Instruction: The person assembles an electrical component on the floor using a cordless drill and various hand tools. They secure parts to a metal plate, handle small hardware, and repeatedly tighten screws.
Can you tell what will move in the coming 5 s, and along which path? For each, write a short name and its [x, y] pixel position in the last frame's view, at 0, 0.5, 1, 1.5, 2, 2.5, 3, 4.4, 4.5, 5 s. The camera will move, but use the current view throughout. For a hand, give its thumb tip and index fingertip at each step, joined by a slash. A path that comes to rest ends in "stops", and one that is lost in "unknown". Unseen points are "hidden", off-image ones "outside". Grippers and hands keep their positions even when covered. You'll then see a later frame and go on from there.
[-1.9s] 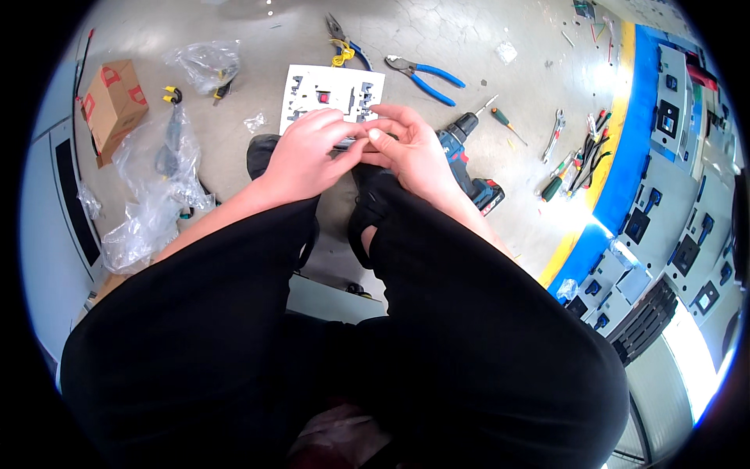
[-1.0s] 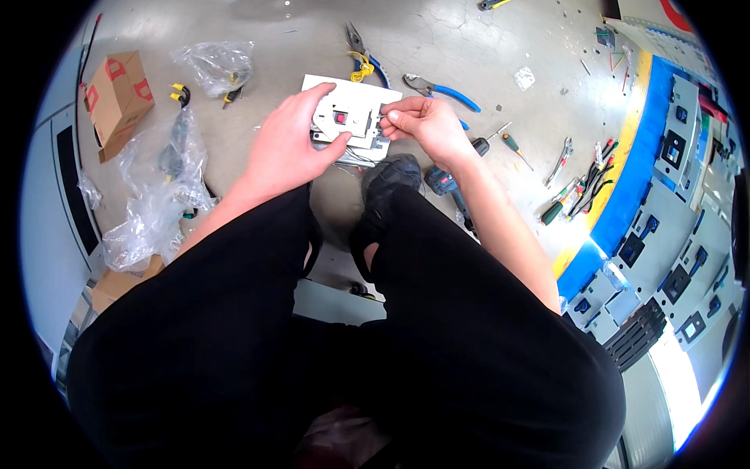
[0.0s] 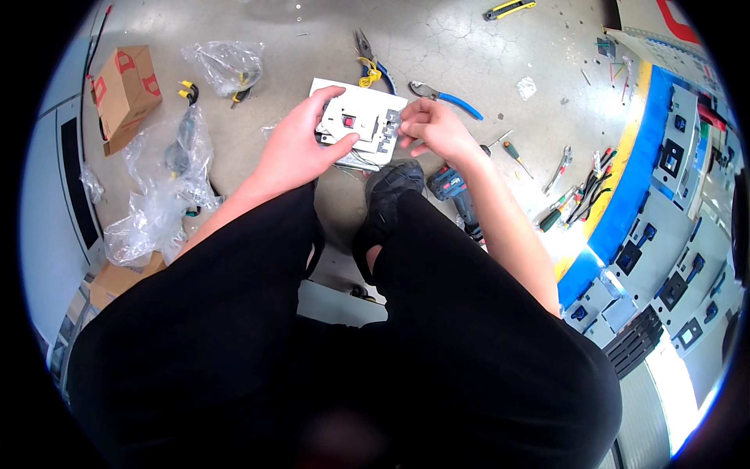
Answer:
white circuit breaker assembly: [354, 122] [356, 119] [356, 119] [353, 123] [354, 121] [354, 121] [364, 132] [376, 134] stops
blue cordless drill: [452, 184] [452, 184] [452, 184] [452, 184] [452, 184] [452, 184] [458, 182] [467, 139] [465, 140] [445, 141]
long metal screw: hidden [329, 129] [386, 136] [383, 133] [384, 135] [384, 140] hidden hidden hidden hidden
left hand: [350, 132]/[341, 95] [319, 109]/[344, 96] [345, 129]/[365, 115] [342, 147]/[337, 82] [341, 144]/[339, 92] [346, 145]/[341, 89] [366, 149]/[383, 98] [372, 135]/[385, 115] stops
right hand: [401, 124]/[403, 118] [347, 154]/[348, 135] [392, 144]/[393, 132] [387, 135]/[388, 130] [387, 137]/[391, 133] [387, 137]/[398, 133] [453, 208]/[479, 175] [471, 168]/[485, 153] [472, 168]/[484, 158] [463, 166]/[478, 163]

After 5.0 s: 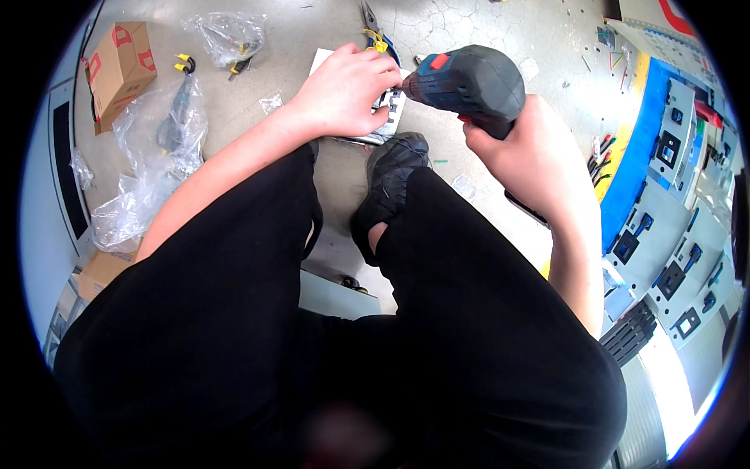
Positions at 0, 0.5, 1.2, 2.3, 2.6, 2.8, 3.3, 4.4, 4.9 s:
white circuit breaker assembly: [384, 102] [387, 102] [378, 110] [388, 119] [375, 94] [378, 98] [343, 84] [363, 88] [362, 88]
blue cordless drill: [471, 87] [460, 83] [468, 93] [465, 97] [527, 144] [506, 161] [461, 157] [481, 167] [481, 167]
thin dark wire: hidden hidden hidden hidden hidden hidden hidden [371, 142] [492, 100]
left hand: [380, 104]/[391, 85] [383, 102]/[396, 80] [377, 119]/[381, 101] [368, 116]/[382, 76] [363, 115]/[372, 98] [356, 111]/[380, 81] [310, 102]/[318, 54] [333, 108]/[345, 58] [338, 111]/[348, 59]
right hand: [480, 128]/[492, 129] [477, 120]/[492, 118] [477, 139]/[485, 124] [474, 146]/[479, 132] [508, 170]/[511, 153] [492, 185]/[514, 155] [463, 177]/[477, 157] [387, 138]/[394, 148] [543, 117]/[552, 111]

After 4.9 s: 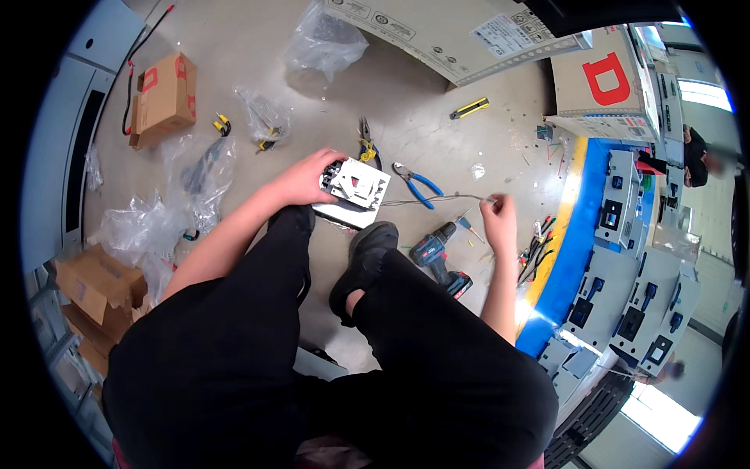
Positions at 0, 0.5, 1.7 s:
thin dark wire: [445, 197] [451, 170] [451, 170]
right hand: [483, 206]/[490, 201] [357, 214]/[374, 171] [357, 211]/[371, 174]

